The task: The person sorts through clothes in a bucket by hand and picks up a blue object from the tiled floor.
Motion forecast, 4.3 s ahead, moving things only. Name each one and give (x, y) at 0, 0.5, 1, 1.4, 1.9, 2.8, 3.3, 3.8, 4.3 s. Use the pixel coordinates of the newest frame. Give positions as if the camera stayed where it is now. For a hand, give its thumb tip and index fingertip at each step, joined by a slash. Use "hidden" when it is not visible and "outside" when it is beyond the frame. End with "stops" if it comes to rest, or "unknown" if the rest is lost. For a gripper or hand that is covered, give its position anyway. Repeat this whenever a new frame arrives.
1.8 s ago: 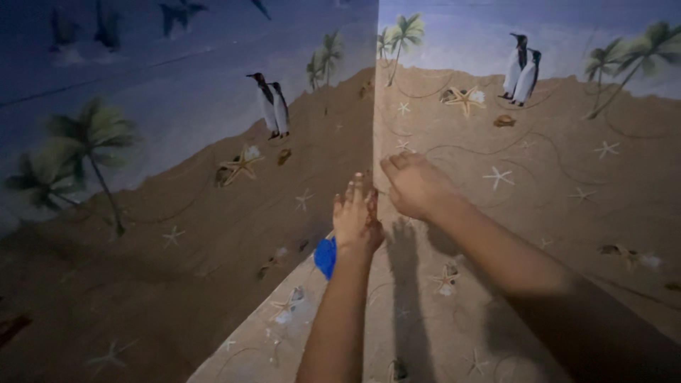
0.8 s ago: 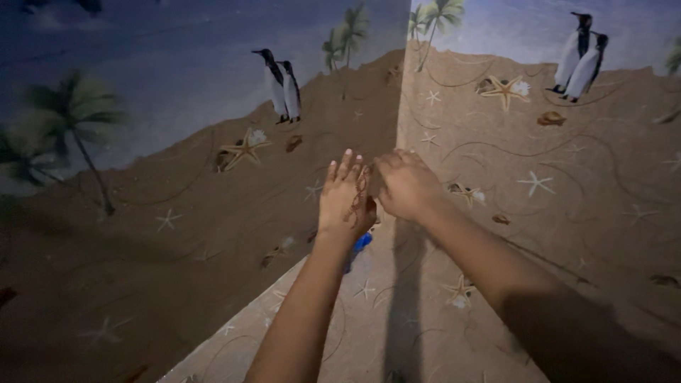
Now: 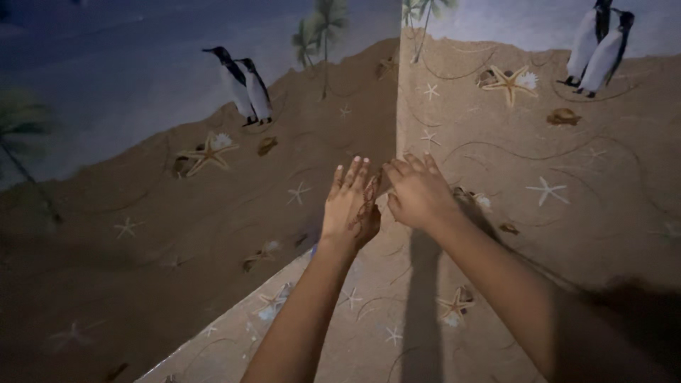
left hand: (368, 209)/(375, 176) (384, 202)/(392, 170) (397, 168)/(402, 139) (392, 171)/(407, 139) (397, 180)/(410, 159) (374, 183)/(387, 154) (382, 172)/(390, 151) (351, 173)/(365, 151) (330, 196)/(347, 172)
right hand: (394, 195)/(389, 163) (425, 194)/(419, 165) (418, 204)/(412, 170) (435, 195)/(427, 166) (461, 188)/(455, 152) (413, 188)/(406, 150) (408, 174)/(399, 139) (390, 164)/(392, 141) (399, 166)/(403, 157)

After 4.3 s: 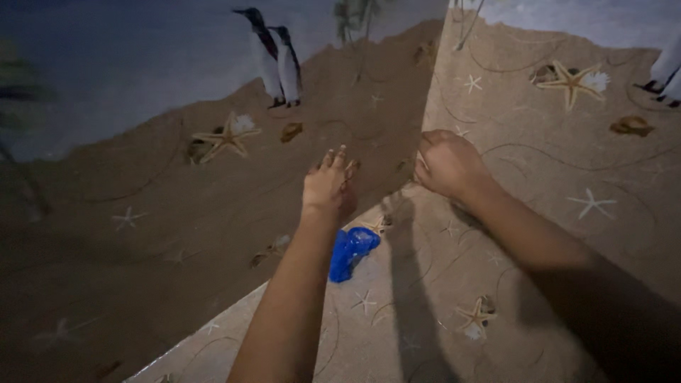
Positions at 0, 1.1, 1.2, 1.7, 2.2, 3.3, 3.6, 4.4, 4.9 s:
blue plastic piece: (350, 249) (347, 245) (346, 246) (402, 227) (449, 213) (487, 259) stops
left hand: (337, 187)/(356, 162) (348, 287)/(350, 273) (348, 292)/(348, 278) (395, 255)/(383, 237) (428, 234)/(428, 209) (412, 204)/(416, 184) (402, 189)/(412, 176) (374, 192)/(389, 175) (326, 206)/(343, 189)
right hand: (420, 161)/(426, 151) (408, 184)/(411, 179) (408, 187)/(412, 181) (421, 198)/(423, 183) (431, 217)/(423, 201) (454, 185)/(450, 175) (446, 187)/(442, 176) (418, 190)/(412, 182) (369, 195)/(364, 190)

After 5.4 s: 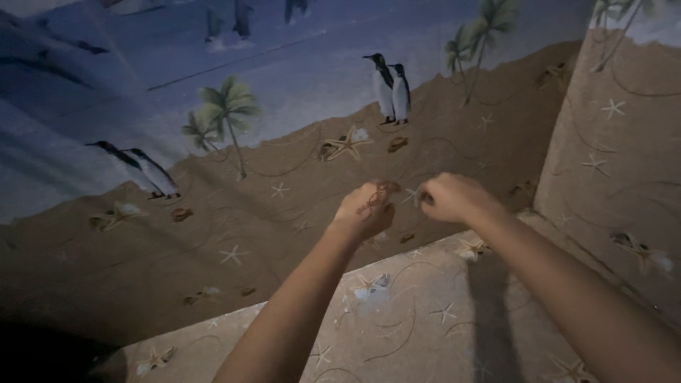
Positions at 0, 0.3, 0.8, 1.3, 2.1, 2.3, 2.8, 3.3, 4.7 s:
left hand: (384, 207)/(396, 189) (380, 206)/(383, 187) (361, 222)/(363, 199) (322, 240)/(323, 212) (281, 235)/(279, 205) (263, 242)/(263, 214) (233, 254)/(229, 227) (216, 258)/(214, 230) (162, 279)/(160, 252)
right hand: (429, 206)/(426, 201) (408, 208)/(405, 190) (380, 209)/(372, 192) (336, 212)/(335, 200) (299, 211)/(299, 195) (290, 215)/(291, 200) (257, 227)/(257, 211) (240, 232)/(241, 216) (207, 254)/(207, 237)

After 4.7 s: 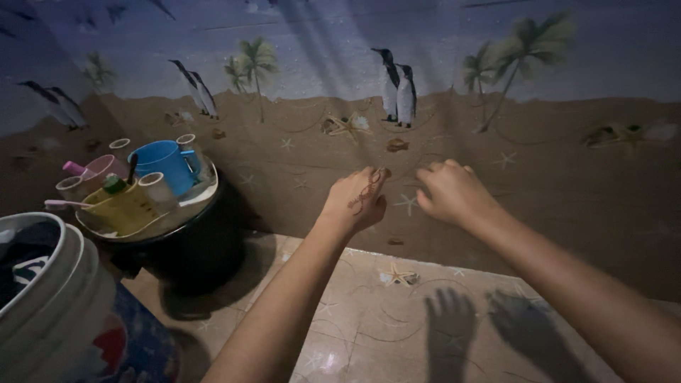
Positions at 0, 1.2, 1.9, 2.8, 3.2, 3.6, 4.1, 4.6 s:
left hand: (378, 198)/(385, 175) (331, 194)/(337, 169) (296, 195)/(301, 168) (249, 186)/(248, 163) (240, 179)/(234, 158) (238, 176)/(227, 158) (231, 174)/(220, 155) (217, 165)/(203, 152)
right hand: (421, 195)/(424, 180) (362, 187)/(365, 169) (331, 190)/(335, 168) (301, 191)/(304, 158) (295, 190)/(296, 161) (294, 188)/(294, 159) (297, 189)/(297, 161) (301, 199)/(301, 171)

